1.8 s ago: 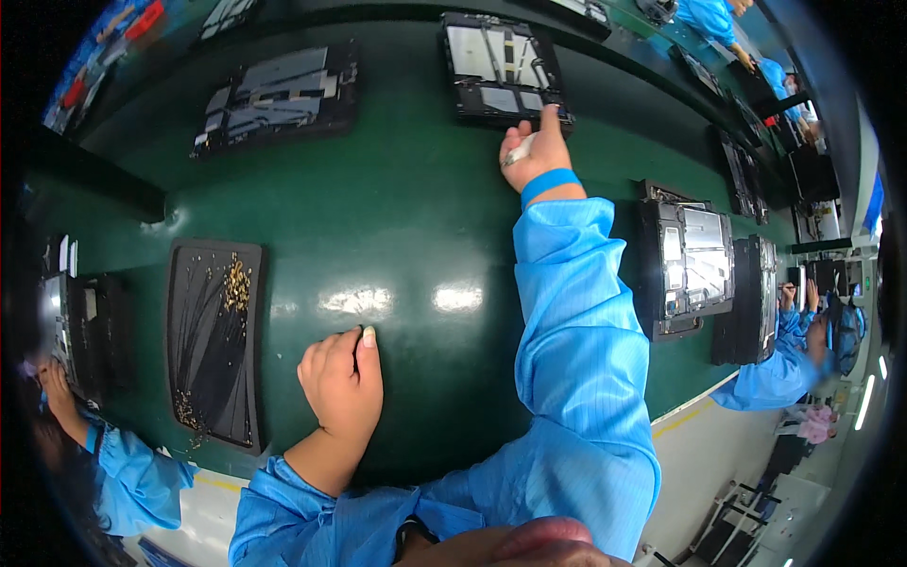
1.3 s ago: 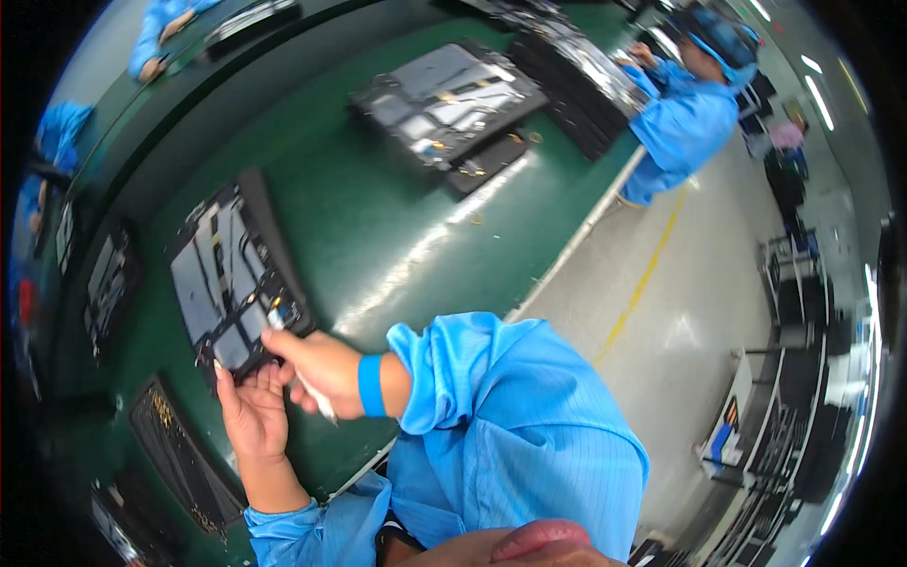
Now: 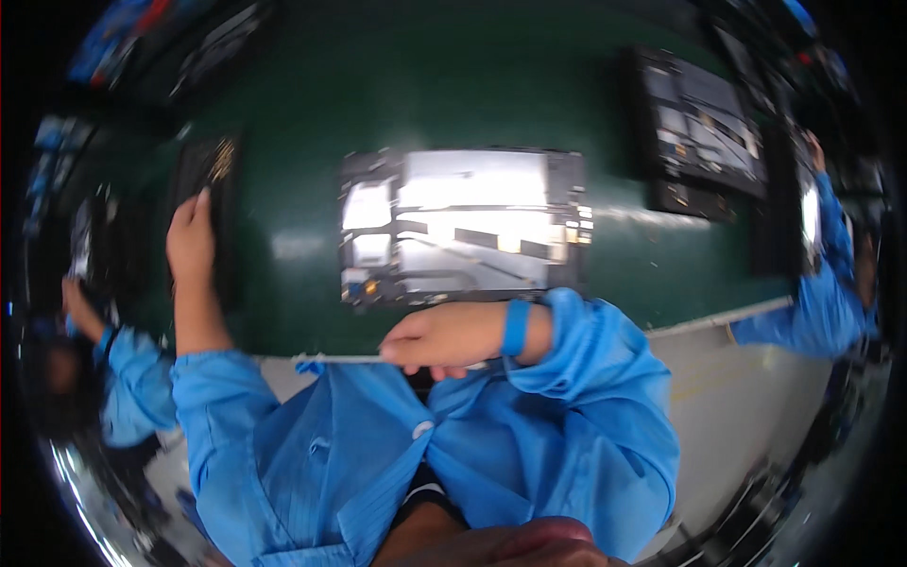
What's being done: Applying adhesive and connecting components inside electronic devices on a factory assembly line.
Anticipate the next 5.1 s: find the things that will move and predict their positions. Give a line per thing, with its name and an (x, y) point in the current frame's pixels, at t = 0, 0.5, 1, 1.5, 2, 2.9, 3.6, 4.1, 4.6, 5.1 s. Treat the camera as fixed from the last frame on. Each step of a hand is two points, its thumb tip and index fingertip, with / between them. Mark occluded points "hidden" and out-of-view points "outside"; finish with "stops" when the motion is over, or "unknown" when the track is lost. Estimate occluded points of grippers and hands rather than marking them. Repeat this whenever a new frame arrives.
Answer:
white-wrapped pressing tool: (475, 366) (464, 357) (467, 334) (469, 349) (480, 362) (455, 279) hidden hidden hidden (441, 270)
thin black antenna cable: hidden hidden (322, 233) (400, 303) (432, 323) (320, 304) (389, 297) (322, 284) (351, 301) (384, 321)
left hand: (203, 192)/(198, 196) (213, 212)/(208, 213) (301, 250)/(293, 241) (381, 312)/(386, 297) (413, 330)/(421, 318) (400, 305)/(407, 285) (380, 314)/(379, 301) (306, 273)/(315, 286) (369, 350)/(377, 336) (388, 354)/(398, 344)
right hand: (387, 357)/(394, 363) (386, 333)/(392, 340) (418, 287)/(412, 280) (429, 299)/(425, 306) (450, 322)/(440, 325) (486, 262)/(478, 225) (398, 254)/(400, 242) (400, 236)/(401, 225) (422, 242)/(415, 219) (408, 203)/(407, 202)

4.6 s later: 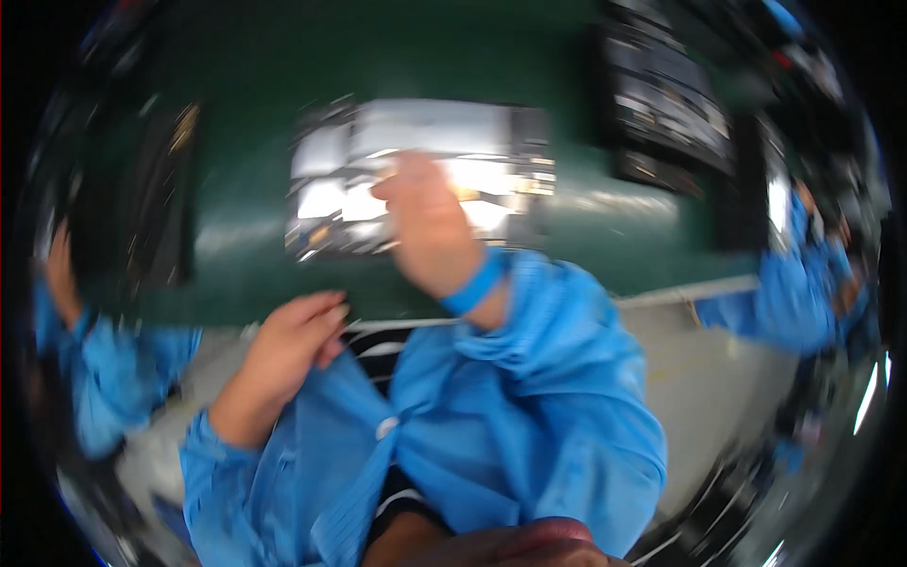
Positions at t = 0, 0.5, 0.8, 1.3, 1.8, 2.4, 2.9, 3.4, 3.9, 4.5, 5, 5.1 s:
white-wrapped pressing tool: hidden (413, 221) (379, 198) hidden hidden hidden (633, 279) (521, 312) (529, 238) (513, 232) stops
thin black antenna cable: (317, 262) (348, 280) (346, 268) (344, 258) (325, 179) stops
thin gray antenna cable: hidden hidden hidden hidden hidden hidden hidden (491, 269) (468, 246) stops
left hand: (336, 312)/(344, 301) (356, 314)/(366, 308) (353, 295)/(361, 287) (332, 273)/(340, 270) (423, 522)/(515, 466) outside/(557, 552) (509, 334)/(520, 256) (448, 280)/(467, 261) (437, 256)/(449, 241) (438, 257)/(450, 242) unknown
right hand: (396, 189)/(389, 168) (384, 150)/(380, 157) (357, 208)/(357, 191) (346, 201)/(355, 206) (664, 182)/(664, 188) (654, 174)/(652, 186) (660, 238)/(644, 241) (510, 250)/(499, 273) (578, 213)/(569, 189) (561, 208)/(528, 204) stops

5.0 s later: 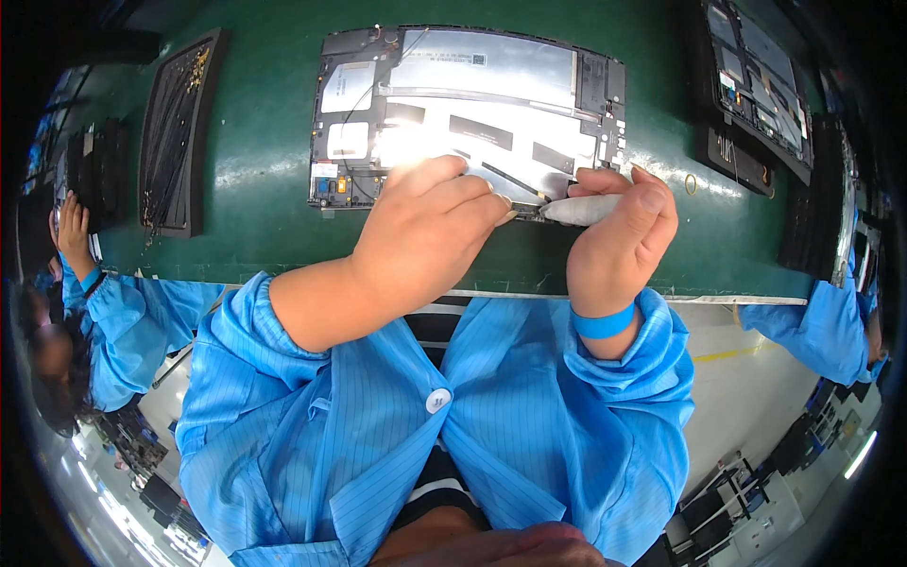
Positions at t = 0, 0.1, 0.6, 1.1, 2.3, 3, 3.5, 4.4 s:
open tablet chassis: (469, 122) (469, 122) (469, 122) (469, 122) (460, 115) outside hidden hidden
white-wrapped pressing tool: (581, 210) (581, 209) (583, 211) (580, 210) (629, 221) outside outside (711, 91)
right hand: (637, 189)/(604, 181) (636, 189)/(604, 180) (645, 193)/(607, 183) (638, 191)/(603, 182) (648, 163)/(641, 154) outside outside (795, 46)/(745, 26)

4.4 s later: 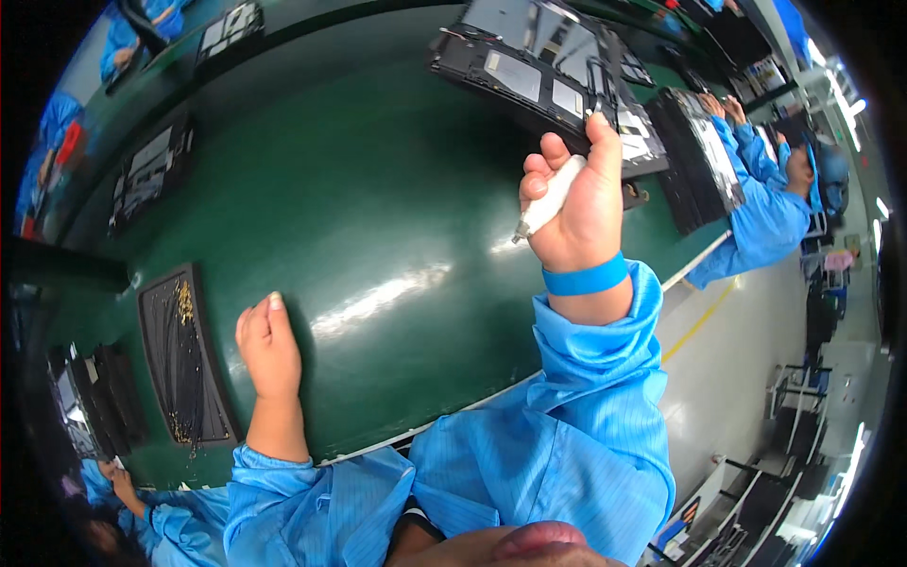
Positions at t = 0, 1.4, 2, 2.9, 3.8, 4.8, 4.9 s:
open tablet chassis: (529, 60) (597, 117) stops
open tablet chassis: (703, 150) (713, 90) (272, 112) (184, 152) stops
open tablet chassis: hidden (688, 135) (688, 135) (689, 154) (753, 49) (399, 45) (399, 45)
white-wrapped pressing tool: (550, 198) (705, 192) (348, 174) (683, 234) (765, 182) (454, 209) (485, 206)
left hand: (276, 302)/(274, 300) (291, 290)/(277, 295) (300, 289)/(281, 290) (288, 284)/(266, 283) (294, 277)/(276, 277) (313, 277)/(290, 279) (310, 276)/(288, 280)
right hand: (592, 118)/(556, 125) (731, 149)/(713, 145) (331, 112)/(332, 121) (716, 209)/(692, 209) (792, 137)/(772, 127) (416, 130)/(422, 114) (454, 199)/(448, 165)

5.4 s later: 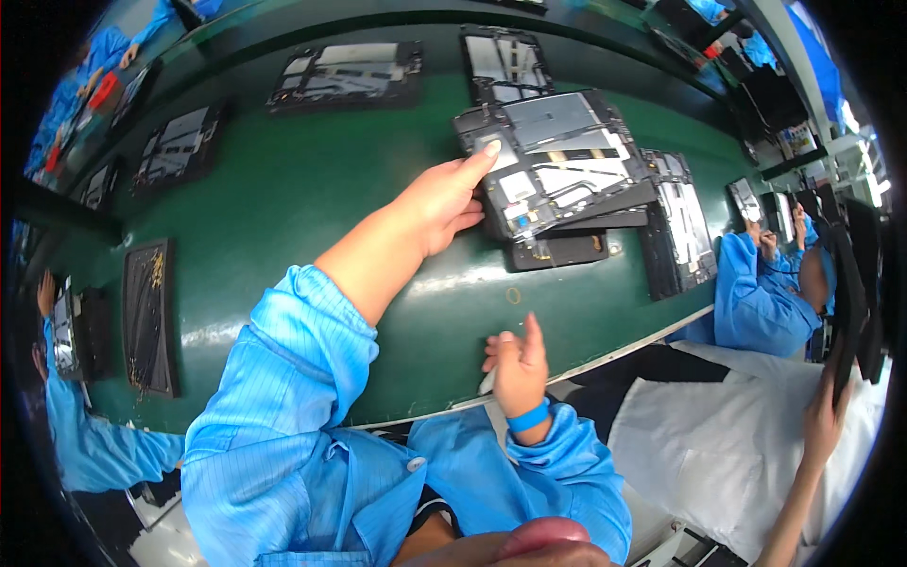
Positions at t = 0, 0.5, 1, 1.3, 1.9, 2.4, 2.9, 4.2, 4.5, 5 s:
open tablet chassis: (556, 159) (462, 132) (310, 302) stops
white-wrapped pressing tool: (489, 380) (474, 388) (340, 426) (311, 413) (325, 377) (307, 371) (333, 419) (292, 364) (285, 353) (302, 338)
thin black antenna cable: hidden hidden hidden hidden (177, 327) (244, 375) (266, 398) (237, 384) (233, 382) (262, 399)
left hand: (494, 152)/(486, 173) (336, 124)/(356, 122) (206, 297)/(203, 284) (154, 304)/(148, 304) (173, 334)/(170, 328) (248, 380)/(239, 368) (287, 401)/(284, 388) (271, 379)/(270, 364) (250, 383)/(260, 391) (274, 408)/(286, 400)
right hand: (503, 336)/(525, 313) (477, 347)/(493, 321) (324, 442)/(319, 415) (292, 424)/(294, 403) (298, 381)/(307, 363) (280, 373)/(287, 371) (303, 391)/(310, 398) (259, 367)/(266, 361) (286, 318)/(285, 312) (296, 306)/(306, 289)

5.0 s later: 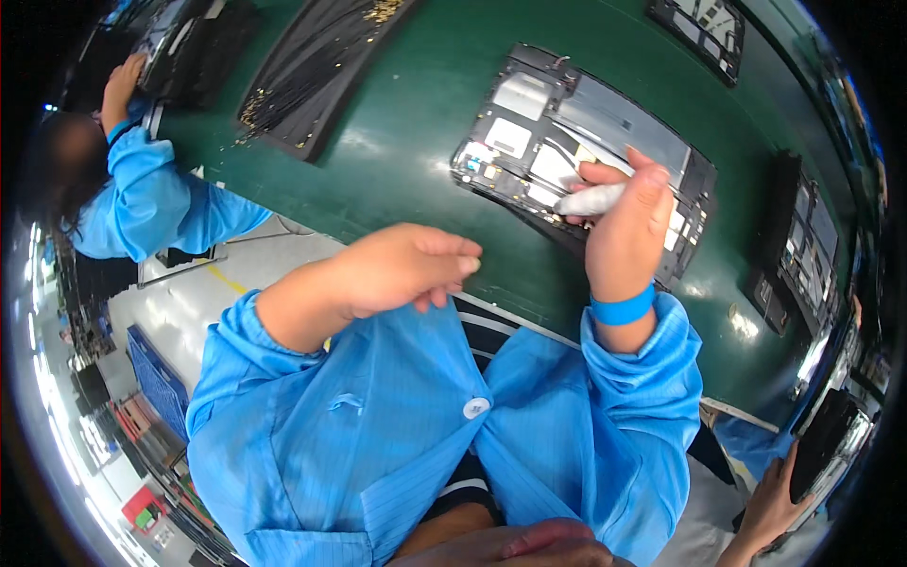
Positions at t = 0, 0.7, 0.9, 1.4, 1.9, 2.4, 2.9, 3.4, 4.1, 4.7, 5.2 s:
open tablet chassis: (584, 160) (584, 160) (584, 160) (584, 160) (584, 160) (584, 160) (584, 160) (584, 160) (588, 179) (698, 24) (698, 24)
open tablet chassis: (699, 33) (699, 33) (699, 33) (699, 33) (699, 33) (699, 33) (699, 33) (699, 33) (699, 33) (699, 33) outside
white-wrapped pressing tool: (592, 200) (552, 163) (546, 163) (582, 214) (616, 271) (644, 326) (654, 271) (649, 261) (662, 341) (740, 137) outside
thin black antenna cable: (485, 234) (503, 227) (512, 209) (503, 150) (527, 136) (527, 136) (527, 136) hidden hidden hidden hidden
thin gray antenna cable: hidden hidden hidden (757, 273) (722, 278) (604, 255) (507, 204) (609, 243) hidden hidden hidden
left hand: (472, 251)/(471, 247) (487, 233)/(497, 237) (492, 226)/(498, 231) (458, 184)/(479, 210) (491, 268)/(502, 241) (583, 262)/(597, 249) (584, 249)/(598, 240) (581, 253)/(595, 245) (477, 119)/(464, 115) (498, 141)/(497, 119) (489, 146)/(499, 128)
right hand: (655, 172)/(622, 153) (541, 154)/(538, 141) (522, 165)/(524, 149) (752, 274)/(751, 275) (709, 324)/(704, 324) (679, 269)/(662, 251) (702, 274)/(698, 245) (678, 259)/(675, 238) (675, 279)/(654, 283) (775, 94)/(765, 121) outside

